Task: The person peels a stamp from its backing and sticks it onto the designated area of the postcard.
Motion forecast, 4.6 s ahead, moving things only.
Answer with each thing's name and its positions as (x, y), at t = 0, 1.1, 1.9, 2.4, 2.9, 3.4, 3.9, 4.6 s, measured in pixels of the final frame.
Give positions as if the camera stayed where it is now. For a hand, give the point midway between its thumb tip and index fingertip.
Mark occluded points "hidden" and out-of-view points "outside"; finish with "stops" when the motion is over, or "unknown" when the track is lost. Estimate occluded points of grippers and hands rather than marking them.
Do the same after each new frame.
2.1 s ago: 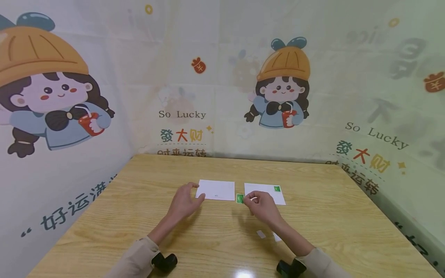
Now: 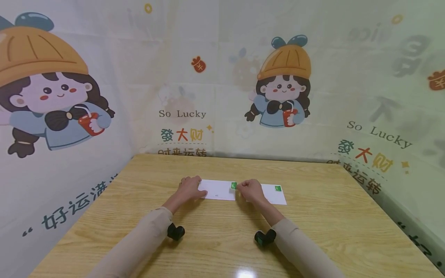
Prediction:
right hand: (238, 191) (236, 189) (235, 189) (236, 190) (234, 191) (233, 188) (233, 188) (228, 191)

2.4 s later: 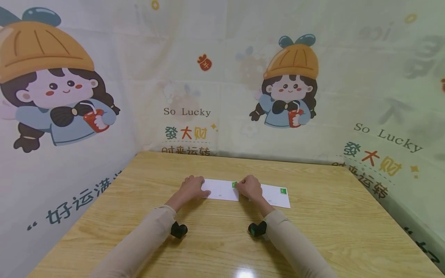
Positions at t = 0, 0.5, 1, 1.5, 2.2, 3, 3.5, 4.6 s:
right hand: (240, 190) (238, 191) (237, 188) (237, 189) (232, 191) stops

